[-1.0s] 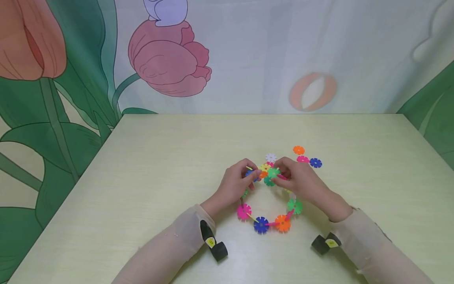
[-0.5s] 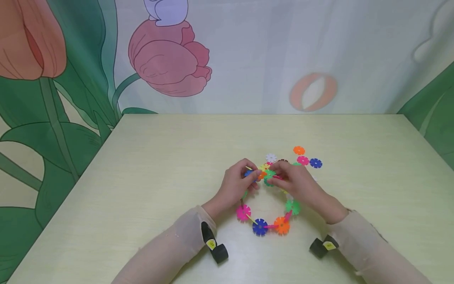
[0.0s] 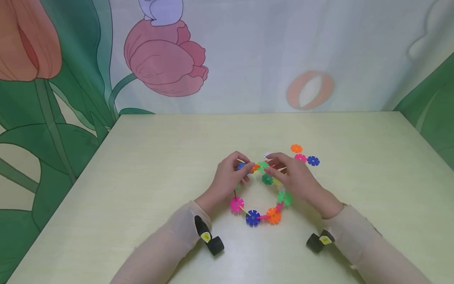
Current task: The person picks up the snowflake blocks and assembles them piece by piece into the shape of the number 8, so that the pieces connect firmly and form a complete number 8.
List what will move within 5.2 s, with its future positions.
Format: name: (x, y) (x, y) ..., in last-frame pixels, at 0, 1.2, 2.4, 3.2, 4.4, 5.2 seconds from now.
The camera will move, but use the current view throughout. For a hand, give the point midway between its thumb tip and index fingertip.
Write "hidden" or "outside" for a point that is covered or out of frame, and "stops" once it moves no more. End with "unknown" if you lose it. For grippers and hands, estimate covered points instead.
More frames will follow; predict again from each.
multicolored snowflake block ring assembly: (260, 194) (247, 183) (242, 177) (243, 176) (238, 176) (236, 176)
white snowflake block: hidden (285, 171) (273, 183) (270, 185) (263, 182) (261, 182)
left hand: (250, 163) (241, 156) (257, 187) (258, 187) (259, 180) (256, 180)
right hand: (264, 163) (282, 170) (270, 181) (268, 183) (280, 169) (287, 165)

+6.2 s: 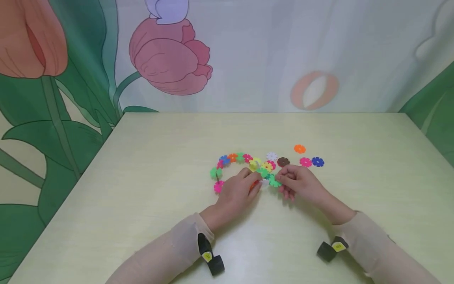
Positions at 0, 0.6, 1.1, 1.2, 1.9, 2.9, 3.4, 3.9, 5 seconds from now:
light green snowflake block: (274, 181) (271, 182) (269, 182) (268, 182) (265, 183) stops
pink snowflake block: (306, 162) (306, 162) (306, 162) (306, 162) (306, 162) (305, 162) (302, 160) (277, 179) (272, 183)
right hand: (273, 178) (268, 179) (269, 179) (269, 178) (296, 158) (299, 162) (298, 160) (279, 178) (270, 185)

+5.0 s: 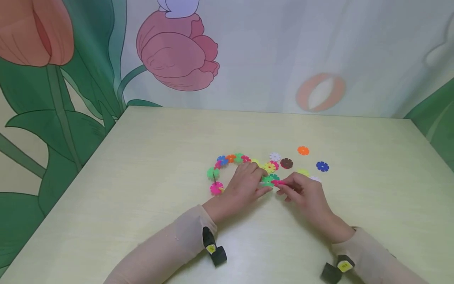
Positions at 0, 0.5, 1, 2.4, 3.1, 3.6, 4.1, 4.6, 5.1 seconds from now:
multicolored snowflake block ring assembly: (237, 176) (233, 178) (231, 178) (228, 178) (228, 178) (228, 178) (226, 180) (223, 180) (219, 181)
pink snowflake block: (278, 183) (277, 182) (274, 182) (271, 182) (272, 182) (271, 183) (270, 181) (266, 181) (263, 179)
white snowflake block: (316, 179) (316, 179) hidden (310, 174) (282, 182) (280, 181) (277, 181) (273, 182) (272, 179)
right hand: (274, 185) (275, 183) (293, 174) (303, 175) (278, 178) (277, 178) (275, 178) (272, 177) (282, 164)

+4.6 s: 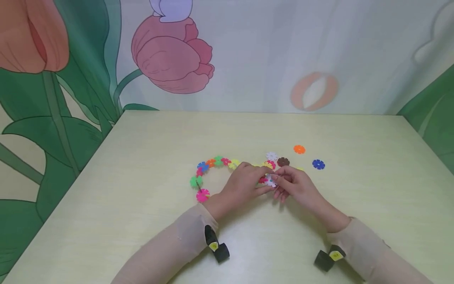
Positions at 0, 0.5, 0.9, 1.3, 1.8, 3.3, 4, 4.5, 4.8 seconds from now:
multicolored snowflake block ring assembly: (221, 181) (217, 181) (217, 182) (216, 182) (216, 182) (215, 190) (251, 224) (260, 230) (262, 230)
white snowflake block: (270, 181) (269, 178) (268, 179) (268, 178) (267, 177) (268, 173) (269, 168) (261, 164) (256, 167)
brown snowflake block: (283, 162) (282, 162) (283, 160) (286, 160) (285, 163) (276, 174) (279, 165) (269, 164) (264, 160)
left hand: (269, 178) (265, 176) (265, 176) (266, 175) (265, 174) (265, 173) (263, 169) (261, 164) (258, 162)
right hand: (269, 176) (278, 163) (279, 160) (281, 160) (282, 163) (273, 176) (273, 165) (266, 163) (266, 164)

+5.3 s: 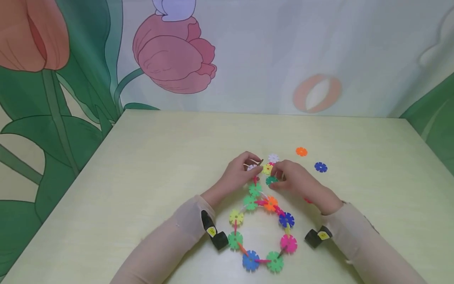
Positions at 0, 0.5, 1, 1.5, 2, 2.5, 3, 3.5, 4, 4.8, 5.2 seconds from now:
multicolored snowflake block ring assembly: (262, 234) (265, 238) (266, 244) (264, 245) (262, 240) (262, 245) (261, 244) (260, 243) (259, 243) (259, 248) (257, 243)
white snowflake block: (263, 196) (266, 199) (269, 204) (266, 205) (260, 201) (259, 205) (258, 204) (257, 203) (257, 204) (259, 209) (254, 204)
light green snowflake block: (255, 189) (257, 192) (261, 197) (258, 198) (252, 194) (251, 199) (249, 198) (248, 197) (247, 198) (250, 202) (244, 199)
pink snowflake block: (255, 180) (256, 183) (260, 187) (258, 187) (252, 186) (250, 190) (249, 189) (248, 188) (247, 188) (249, 193) (243, 188)
white snowflake block: (252, 167) (257, 174) (263, 179) (261, 179) (249, 170) (249, 172) (247, 171) (247, 171) (246, 172) (245, 178) (244, 181)
teal snowflake block: (271, 181) (275, 166) (274, 162) (271, 164) (264, 161) (261, 165) (258, 163) (258, 163) (258, 164) (257, 165) (248, 162)
pink snowflake block: (284, 166) (284, 166) (284, 166) (284, 166) (284, 166) (284, 165) (286, 166) (278, 161) (270, 164) (267, 163) (259, 160)
right hand: (268, 180) (271, 164) (271, 159) (268, 161) (276, 156) (284, 163) (281, 164) (276, 161) (269, 165) (266, 165) (269, 162)

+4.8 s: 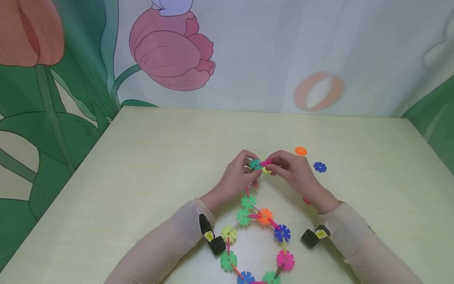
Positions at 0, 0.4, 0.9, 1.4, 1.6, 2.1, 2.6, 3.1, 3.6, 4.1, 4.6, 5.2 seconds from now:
pink snowflake block: (248, 192) (241, 188) (240, 190) (240, 191) (240, 191) (241, 193) (242, 194) (243, 196) (243, 197) (241, 196) stops
white snowflake block: (243, 177) (242, 180) (242, 182) (241, 182) (241, 181) (242, 184) (244, 186) (243, 188) (243, 189) hidden hidden hidden
teal snowflake block: (255, 165) (246, 161) (241, 161) (241, 162) (242, 161) (243, 163) (246, 164) (244, 165) stops
pink snowflake block: (266, 163) (257, 159) (255, 160) (255, 159) (256, 160) (257, 161) (259, 163) (256, 164) (253, 162) (251, 163) stops
yellow snowflake block: (267, 170) (267, 170) (266, 168) (268, 167) (271, 160) (269, 157) (266, 159) (261, 161) (260, 159) stops
left hand: (258, 164) (252, 158) (250, 156) (252, 157) (253, 158) (256, 160) stops
right hand: (264, 164) (268, 161) (264, 166) (266, 165) (268, 160) (267, 156) (263, 157) (259, 157) (258, 155) (272, 155) (300, 157) (313, 165)

